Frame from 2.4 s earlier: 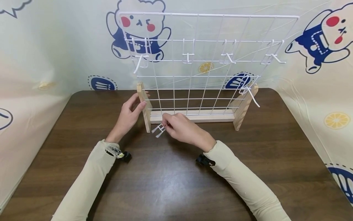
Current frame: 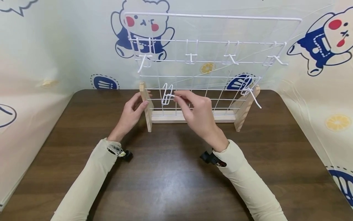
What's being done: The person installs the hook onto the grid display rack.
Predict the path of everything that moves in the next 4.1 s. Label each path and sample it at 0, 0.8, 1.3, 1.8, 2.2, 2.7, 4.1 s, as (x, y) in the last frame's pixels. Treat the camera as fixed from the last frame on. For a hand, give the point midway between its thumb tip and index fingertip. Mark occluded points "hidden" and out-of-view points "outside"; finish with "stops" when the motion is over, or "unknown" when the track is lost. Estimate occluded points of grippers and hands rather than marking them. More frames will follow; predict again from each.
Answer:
white wire hook: (168, 95) (171, 81) (164, 85) (164, 86) (164, 86) (166, 81) (168, 85)
right hand: (169, 96) (170, 82) (163, 88) (160, 93) (156, 92) (162, 85) (158, 91)

